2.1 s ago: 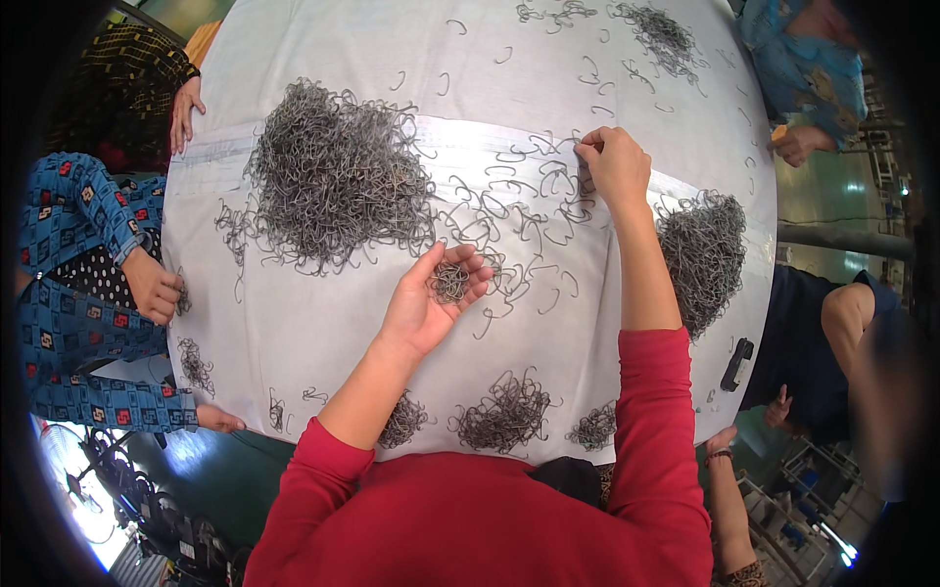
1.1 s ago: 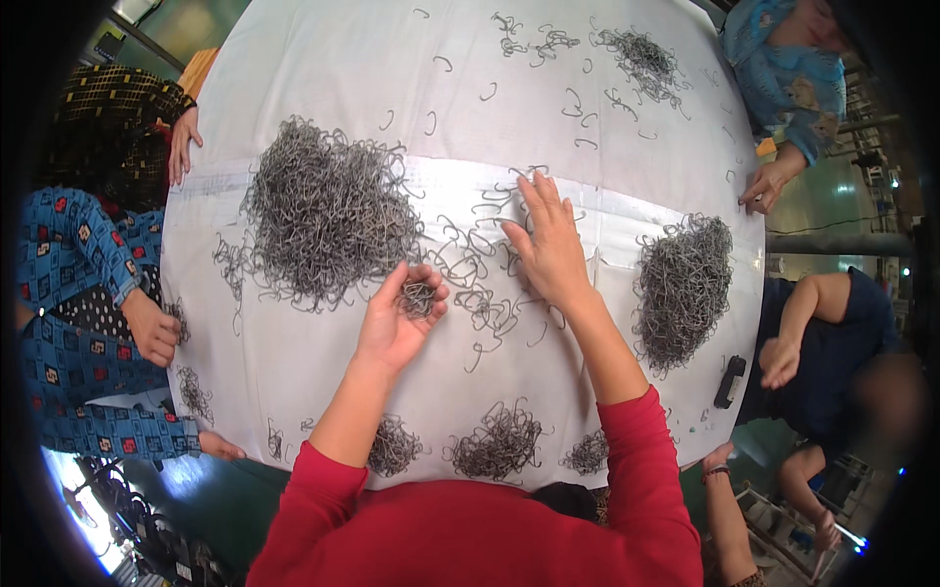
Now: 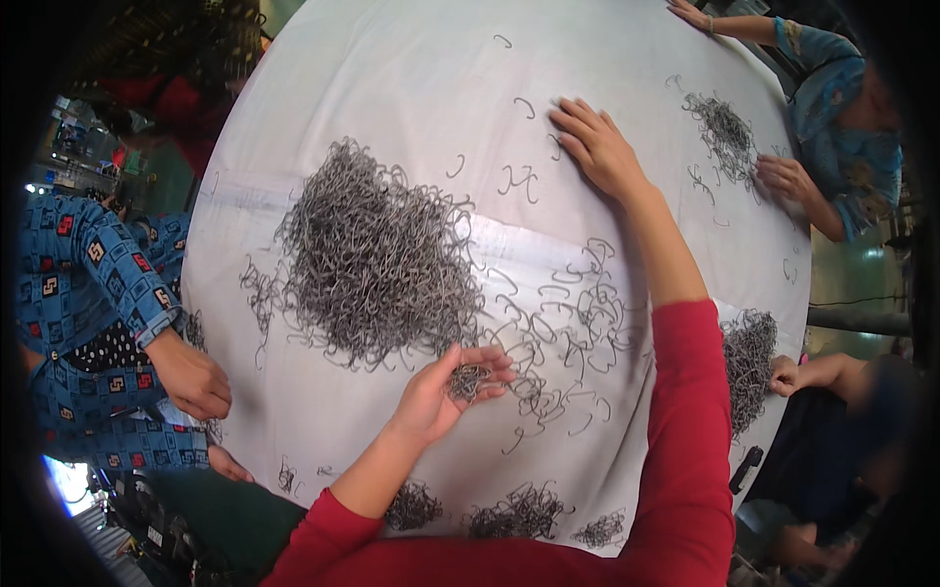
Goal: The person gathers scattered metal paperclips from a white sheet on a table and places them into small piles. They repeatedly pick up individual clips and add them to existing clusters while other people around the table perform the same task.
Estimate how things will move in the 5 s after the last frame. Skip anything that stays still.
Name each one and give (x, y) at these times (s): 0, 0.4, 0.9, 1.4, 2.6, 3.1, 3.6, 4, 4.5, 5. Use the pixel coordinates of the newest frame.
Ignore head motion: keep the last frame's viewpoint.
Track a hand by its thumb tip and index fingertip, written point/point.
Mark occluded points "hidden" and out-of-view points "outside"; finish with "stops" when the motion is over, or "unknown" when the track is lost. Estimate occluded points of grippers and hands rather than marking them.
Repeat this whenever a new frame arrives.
handful of small metal hooks: (467, 382) (467, 402) (454, 397) (455, 395) (497, 390) (450, 384) (450, 382) (448, 381) (475, 389) (430, 410)
left hand: (451, 342)/(496, 352) (451, 365)/(494, 375) (436, 359)/(485, 370) (434, 355)/(485, 366) (487, 354)/(525, 359) (431, 346)/(481, 351) (431, 344)/(482, 342) (424, 343)/(477, 343) (461, 353)/(505, 349) (417, 372)/(440, 385)
right hand: (568, 137)/(565, 109) (565, 291)/(581, 240) (560, 290)/(586, 238) (666, 228)/(666, 221) (607, 295)/(611, 274) (633, 199)/(636, 194) (638, 233)/(635, 224) (653, 206)/(651, 203) (597, 293)/(601, 286) (603, 314)/(586, 296)

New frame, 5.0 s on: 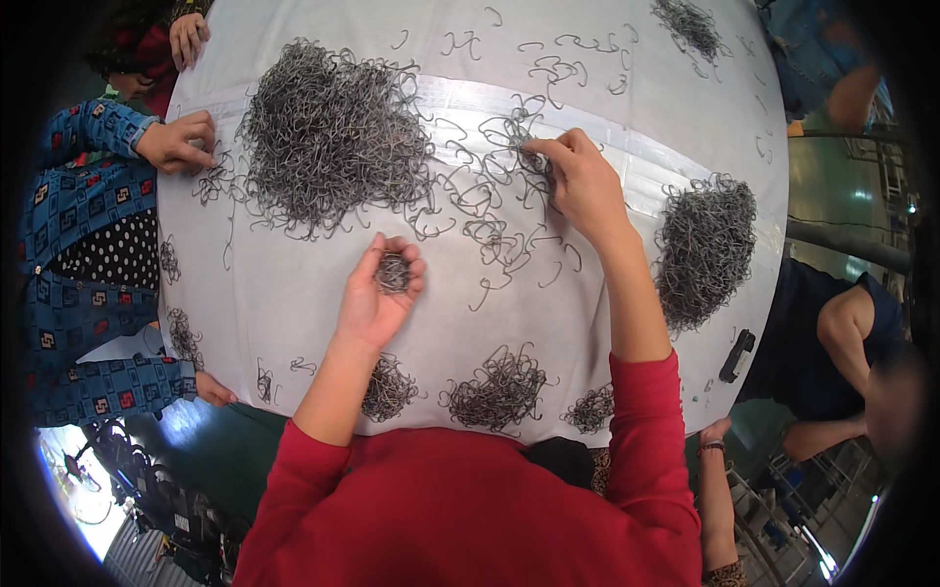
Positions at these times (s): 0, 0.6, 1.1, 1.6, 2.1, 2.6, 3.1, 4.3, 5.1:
handful of small metal hooks: (392, 271) (359, 282) (378, 273) (379, 278) (404, 286) (433, 258) (447, 263) hidden hidden
left hand: (376, 233)/(399, 242) (347, 236)/(356, 270) (361, 239)/(387, 246) (366, 246)/(386, 248) (389, 244)/(408, 274) (420, 231)/(443, 225) (408, 237)/(438, 241) (323, 354)/(339, 374) (395, 382)/(400, 373)
right hand: (563, 162)/(542, 144) (605, 107)/(589, 90) (624, 142)/(605, 130) (612, 102)/(605, 93) (598, 99)/(613, 97) (598, 120)/(596, 112) (414, 306)/(414, 297) (551, 349)/(556, 329) (594, 312)/(596, 299)

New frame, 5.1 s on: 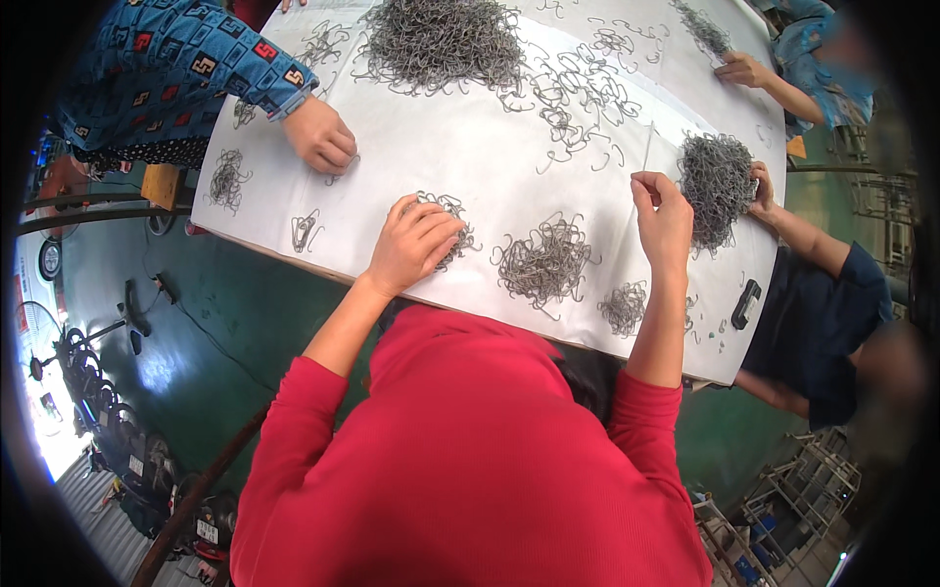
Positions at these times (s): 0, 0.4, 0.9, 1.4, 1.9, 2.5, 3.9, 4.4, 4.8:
loose spread of metal hooks: (576, 95) (576, 95) (576, 95) (576, 95) (576, 95) (576, 95) (576, 97) (504, 90) hidden
left hand: (449, 237)/(459, 223) (428, 236)/(455, 210) (415, 246)/(446, 199) (425, 229)/(443, 195) (424, 213)/(433, 170) (424, 209)/(435, 172) (629, 188)/(649, 163) (559, 64)/(564, 42) (582, 188)/(606, 165)
right hand: (638, 183)/(638, 179) (594, 177)/(594, 172) (579, 142)/(570, 123) (596, 131)/(592, 121) (578, 102)/(582, 101) (594, 200)/(591, 197) (660, 156)/(661, 150) stops

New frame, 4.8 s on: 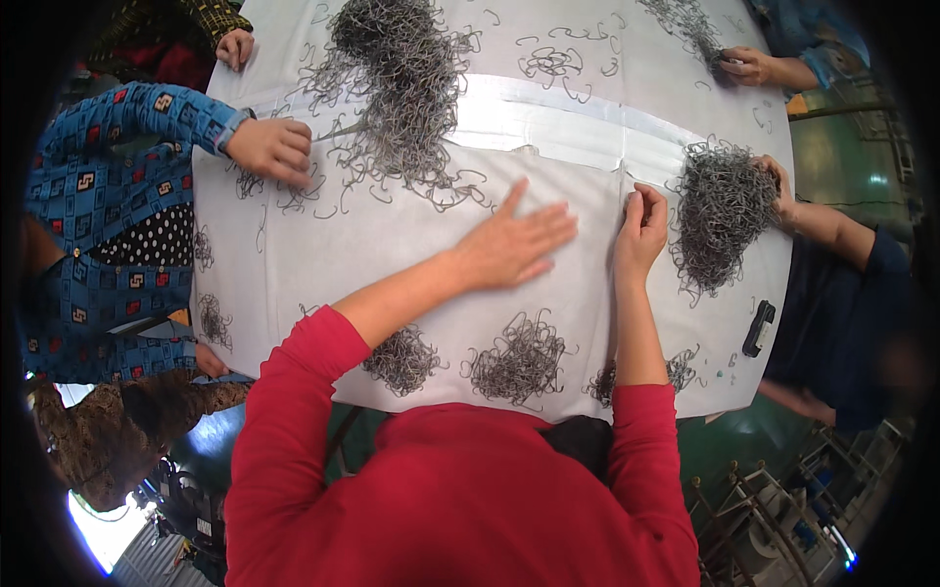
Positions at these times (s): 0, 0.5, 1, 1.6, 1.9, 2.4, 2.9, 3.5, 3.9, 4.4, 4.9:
large tangled clump of metal hooks: (721, 211) (721, 211) (721, 211) (721, 211) (721, 211) (690, 189) (680, 177) hidden hidden hidden (650, 135)
small scatter of metal hooks: (554, 63) (554, 63) (554, 63) (490, 35) hidden hidden hidden hidden hidden hidden hidden
left hand: (549, 264)/(573, 230) (493, 111)/(507, 83) (658, 92)/(656, 61) (515, 63)/(510, 36) (549, 90)/(556, 59) (468, 153)/(479, 112) (493, 191)/(495, 157) (522, 178)/(523, 154) (529, 172)/(530, 152) (535, 178)/(535, 152) (499, 177)/(503, 147)
right hand: (637, 195)/(637, 187) (632, 199)/(630, 193) (625, 205)/(624, 201) (623, 195)/(622, 191) (618, 194)/(617, 189) (688, 175)/(748, 173) (685, 162)/(730, 154) (691, 164)/(725, 144) (706, 149)/(735, 122) (716, 140)/(734, 99) (683, 103)/(699, 63)

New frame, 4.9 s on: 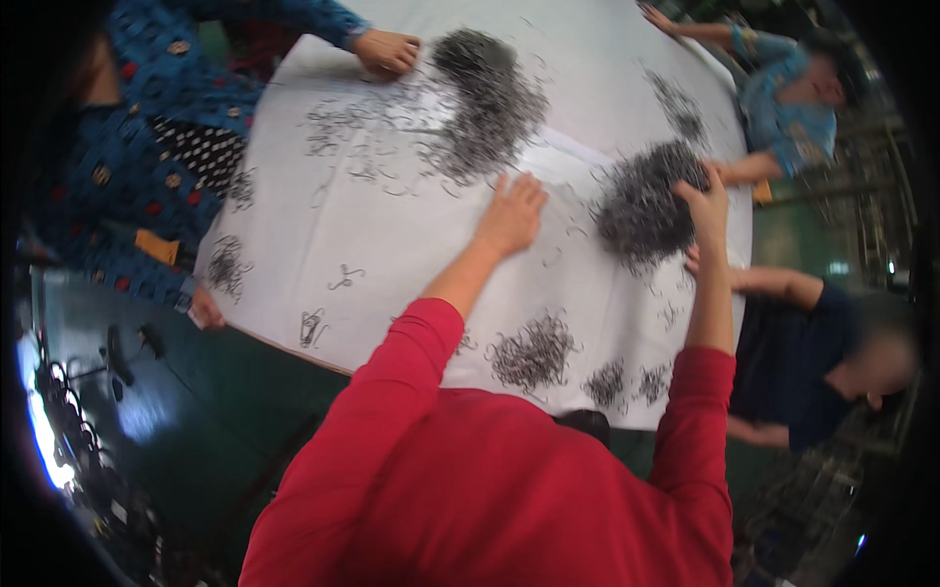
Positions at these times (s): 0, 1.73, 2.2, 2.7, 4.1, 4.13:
large tangled clump of metal hooks: (652, 203) (668, 165) (665, 183) stops
right hand: (679, 182)/(693, 158) (680, 148)/(689, 123) (618, 246)/(620, 242) (616, 246)/(618, 248) (637, 415)/(639, 413) (632, 415)/(634, 414)

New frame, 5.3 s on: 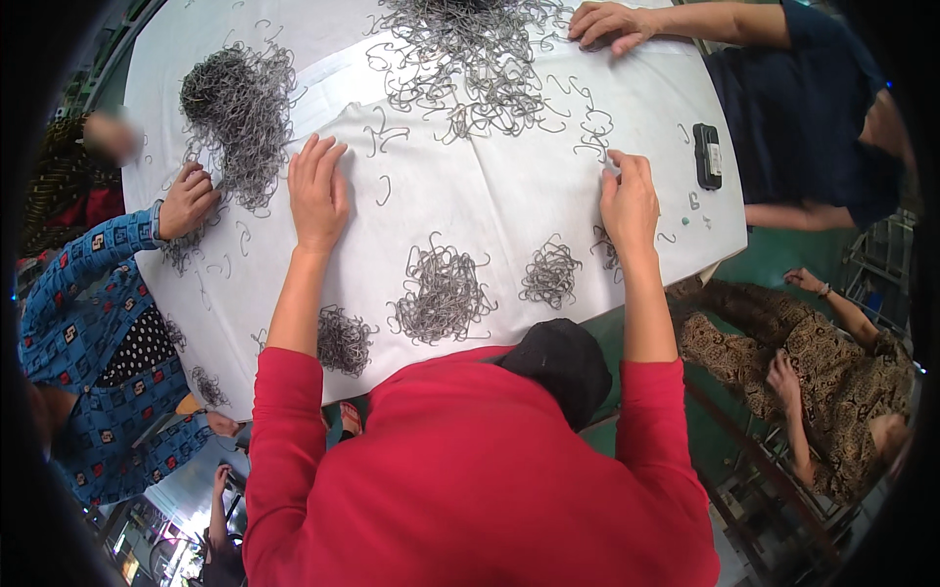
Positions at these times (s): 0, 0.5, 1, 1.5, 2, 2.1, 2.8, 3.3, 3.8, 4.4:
left hand: (330, 171)/(342, 145) (407, 152)/(421, 121) (300, 226)/(298, 202) (277, 420)/(265, 411) (276, 391)/(264, 377) (272, 369)/(262, 352) (330, 276)/(345, 256) (433, 162)/(455, 127) (374, 180)/(387, 150) (342, 203)/(348, 172)
right hand: (608, 176)/(611, 159) (592, 135)/(585, 127) (567, 89)/(576, 92) (278, 318)/(276, 310) (357, 253)/(359, 247) (428, 225)/(430, 219) (575, 159)/(568, 141) (495, 151)/(476, 131) (479, 142)/(472, 134) (426, 147)/(431, 140)

